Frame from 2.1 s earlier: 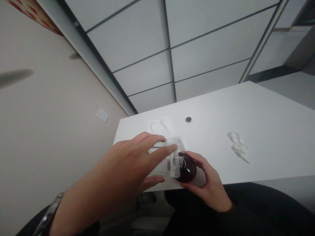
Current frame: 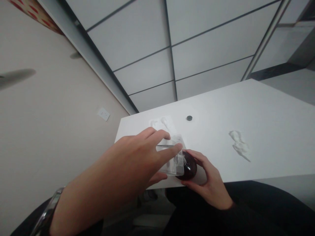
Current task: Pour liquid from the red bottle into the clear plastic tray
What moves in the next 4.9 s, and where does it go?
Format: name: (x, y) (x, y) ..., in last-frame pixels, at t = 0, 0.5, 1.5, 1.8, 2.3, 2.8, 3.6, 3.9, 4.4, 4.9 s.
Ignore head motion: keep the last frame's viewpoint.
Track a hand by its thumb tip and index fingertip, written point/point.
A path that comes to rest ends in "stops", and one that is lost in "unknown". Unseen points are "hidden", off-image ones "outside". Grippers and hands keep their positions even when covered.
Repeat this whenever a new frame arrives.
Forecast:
clear square plastic bottle: (170, 159) (172, 159) (173, 159) (173, 159) (176, 160) (177, 160) (179, 160) (181, 161) stops
dark red bottle: (188, 166) (188, 166) (189, 166) (189, 166) (191, 166) (192, 166) (193, 167) stops
left hand: (164, 171)/(180, 146) (164, 171)/(180, 146) (163, 168)/(180, 148) (163, 169)/(179, 150) (166, 166)/(182, 153) (166, 163)/(181, 155) (177, 173)/(187, 155) (179, 177)/(191, 156) (178, 178)/(194, 157) (178, 179)/(187, 154)

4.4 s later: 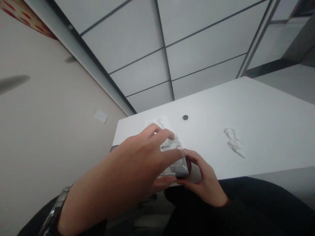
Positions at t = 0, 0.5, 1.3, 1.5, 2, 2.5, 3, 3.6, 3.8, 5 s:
clear square plastic bottle: (175, 161) (175, 161) (176, 161) (177, 162) (179, 161) (180, 161) (181, 161) stops
left hand: (171, 178)/(185, 157) (172, 179)/(179, 155) (171, 177)/(180, 154) (170, 177)/(180, 156) (173, 177)/(183, 155) (174, 177)/(183, 156) (175, 177)/(185, 156) (176, 176)/(185, 155) (175, 178)/(185, 155) (177, 173)/(187, 155)

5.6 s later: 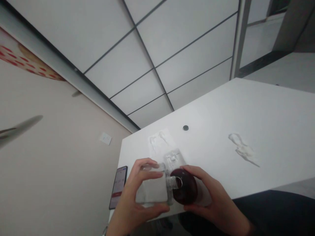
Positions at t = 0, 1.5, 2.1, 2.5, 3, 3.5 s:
clear square plastic bottle: (154, 186) (151, 186) (150, 183) (145, 183) (148, 188) (160, 188)
dark red bottle: (185, 186) (186, 187) (186, 187) (186, 187) (188, 186) (192, 186)
crumpled white tissue: (243, 149) (198, 180) (243, 141) (249, 134) stops
left hand: (171, 204)/(162, 176) (145, 199)/(144, 174) (145, 198)/(143, 171) (140, 195)/(143, 170) (152, 205)/(138, 174) (160, 209)/(144, 172)
right hand: (181, 204)/(183, 170) (192, 188)/(187, 185) (235, 139)/(241, 137) (204, 172)/(198, 154) (188, 205)/(201, 173) (190, 199)/(196, 176)

